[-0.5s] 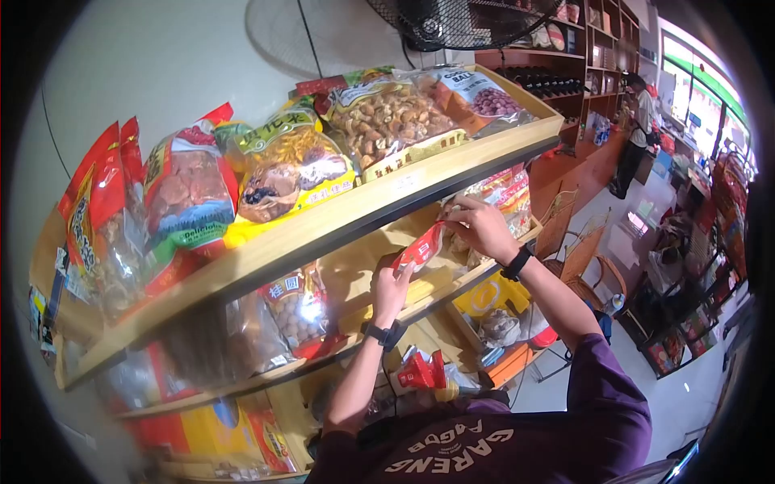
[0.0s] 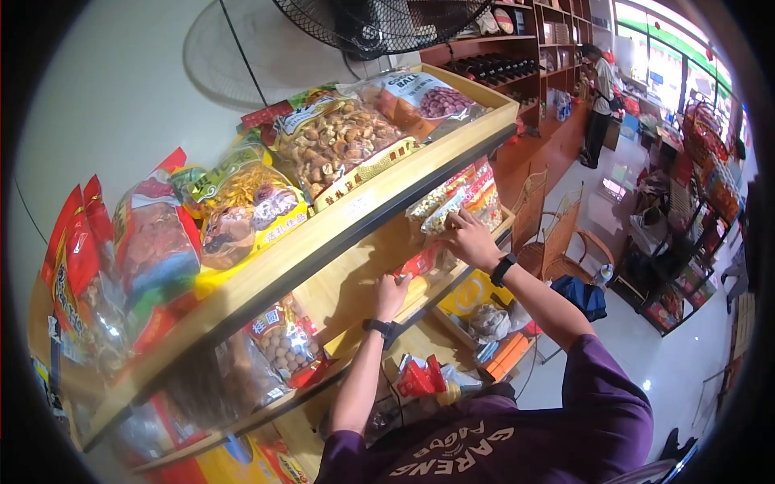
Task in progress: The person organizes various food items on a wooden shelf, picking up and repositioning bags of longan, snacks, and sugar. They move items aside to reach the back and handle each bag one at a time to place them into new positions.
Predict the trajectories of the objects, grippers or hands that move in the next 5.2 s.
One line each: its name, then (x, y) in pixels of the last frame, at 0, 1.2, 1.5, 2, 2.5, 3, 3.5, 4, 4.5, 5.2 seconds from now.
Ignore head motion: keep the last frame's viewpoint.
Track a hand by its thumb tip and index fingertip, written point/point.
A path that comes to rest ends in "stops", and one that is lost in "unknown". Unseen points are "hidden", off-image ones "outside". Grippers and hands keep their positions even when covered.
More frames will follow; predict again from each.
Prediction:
red and white sugar bag: (414, 380) (414, 380) (412, 380) (406, 384) (400, 389) (403, 391) (405, 380) (400, 385) (404, 373) (399, 376)
left hand: (412, 274)/(402, 285) (391, 410)/(391, 406) (395, 421)/(393, 415) (378, 437)/(374, 431) (399, 430)/(385, 412) (420, 413)/(415, 393) (429, 408)/(419, 387) (422, 409)/(413, 395) (415, 406)/(410, 394) (415, 401)/(403, 381)
right hand: (443, 246)/(437, 239) (436, 391)/(436, 382) (420, 394)/(422, 374) (413, 395)/(414, 391) (408, 395)/(408, 391) (423, 382)/(419, 379) (435, 403)/(430, 379) (422, 411)/(422, 397) (422, 398)/(424, 388) (427, 399)/(422, 382)

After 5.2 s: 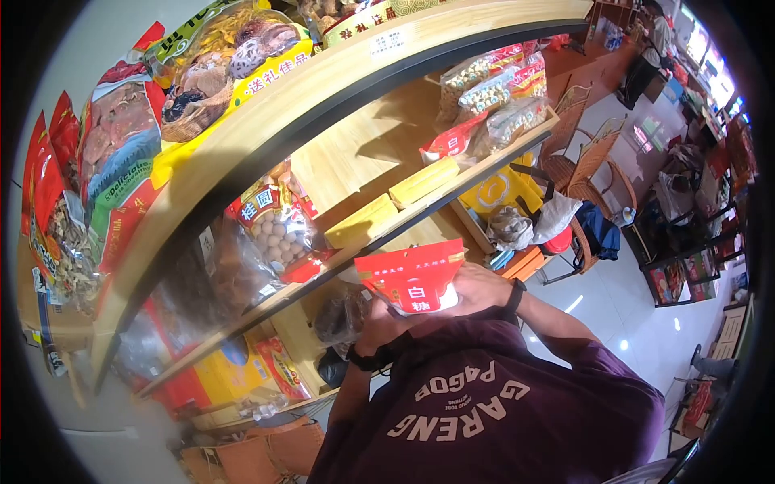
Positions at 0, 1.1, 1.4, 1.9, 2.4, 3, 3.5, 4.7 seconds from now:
red and white sugar bag: (413, 282) (433, 274) (424, 279) (351, 142) (403, 110) (425, 118) stops
red and white sugar bag: (438, 266) (438, 266) (438, 266) (438, 266) (452, 277) (445, 274) (455, 271) (448, 272)
left hand: (429, 315)/(417, 287) (435, 312)/(425, 284) (434, 305)/(425, 276) (358, 158)/(341, 135) (408, 133)/(398, 112) (427, 147)/(426, 127) (447, 262)/(441, 252) (468, 345)/(458, 331)
right hand: (441, 313)/(437, 290) (445, 302)/(435, 274) (448, 301)/(439, 272) (440, 281)/(442, 258) (460, 319)/(455, 304) (468, 312)/(457, 301) (485, 303)/(473, 297) (476, 305)/(468, 301)

